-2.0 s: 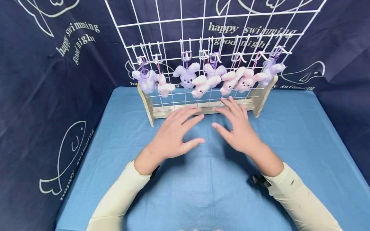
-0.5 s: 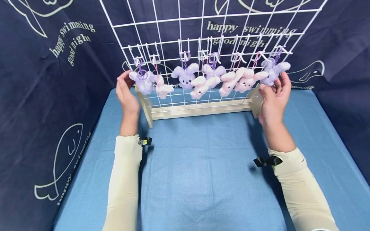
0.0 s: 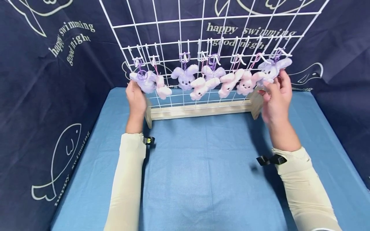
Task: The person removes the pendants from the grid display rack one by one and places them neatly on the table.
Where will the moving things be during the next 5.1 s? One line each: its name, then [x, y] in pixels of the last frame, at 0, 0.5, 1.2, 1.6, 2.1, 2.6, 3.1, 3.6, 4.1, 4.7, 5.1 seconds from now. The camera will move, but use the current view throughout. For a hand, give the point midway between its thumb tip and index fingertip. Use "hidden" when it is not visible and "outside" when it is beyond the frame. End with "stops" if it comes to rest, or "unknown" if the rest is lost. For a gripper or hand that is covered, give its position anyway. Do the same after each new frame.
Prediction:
purple plush bunny pendant: [272, 70] [271, 72] [279, 77] [288, 74] [291, 74] [277, 91] [264, 102] [257, 115] [251, 136] [252, 146] [254, 146]
right hand: [275, 73] [273, 72] [283, 76] [293, 71] [296, 71] [283, 84] [273, 92] [260, 105] [253, 127] [250, 137] [248, 132]

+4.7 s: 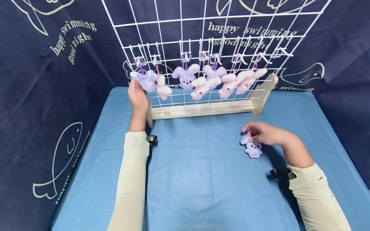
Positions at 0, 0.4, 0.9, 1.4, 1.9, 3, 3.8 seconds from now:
pink plush bunny pendant: [248, 81] [248, 81] [248, 81] [249, 80] [256, 85] [266, 91] [270, 91]
right hand: [250, 137] [249, 132] [252, 98] [254, 94] [260, 87] [268, 80] [272, 79]

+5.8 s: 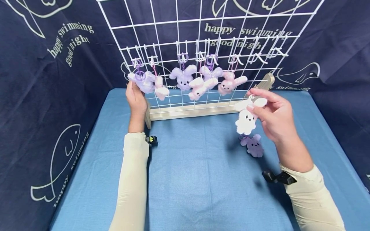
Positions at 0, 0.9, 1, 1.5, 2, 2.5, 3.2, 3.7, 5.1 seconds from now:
pink plush bunny pendant: [247, 117] [240, 133] [243, 136] [243, 142] [241, 144] stops
pink plush bunny pendant: [230, 83] [230, 83] [230, 83] [230, 83] [230, 83] [230, 83] [230, 83] [230, 83] [237, 91]
right hand: [254, 99] [244, 118] [244, 120] [242, 129] [239, 133] [238, 134] [235, 123] [241, 97] [240, 87]

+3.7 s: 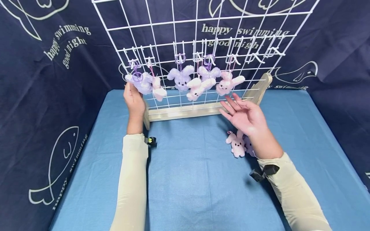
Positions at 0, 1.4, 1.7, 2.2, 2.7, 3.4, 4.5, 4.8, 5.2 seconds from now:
pink plush bunny pendant: [227, 83] [235, 91] [235, 94] [235, 99] [229, 107] [226, 109] [222, 133] [223, 138] [224, 142]
right hand: [239, 97] [238, 87] [238, 89] [239, 95] [238, 102] [237, 99] [228, 122] [226, 127] [226, 131]

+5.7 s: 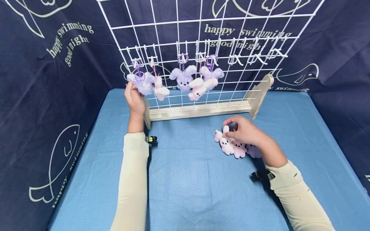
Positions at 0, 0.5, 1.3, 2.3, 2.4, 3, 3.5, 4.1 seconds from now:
purple plush bunny pendant: [212, 74] [212, 74] [212, 81] [217, 79] [217, 81] [220, 86] [223, 89] [223, 95]
right hand: [228, 129] [223, 108] [225, 92] [226, 86] [226, 86] [226, 89] [230, 92] [234, 90]

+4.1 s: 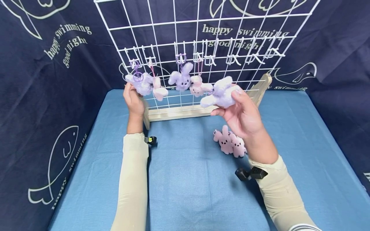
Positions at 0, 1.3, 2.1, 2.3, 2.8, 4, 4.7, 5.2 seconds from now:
purple plush bunny pendant: [221, 94] [214, 118] [217, 123] [213, 123] [214, 125] [209, 126] [207, 126] [207, 129]
right hand: [231, 90] [215, 119] [217, 123] [215, 125] [215, 127] [210, 129] [209, 125] [209, 130]

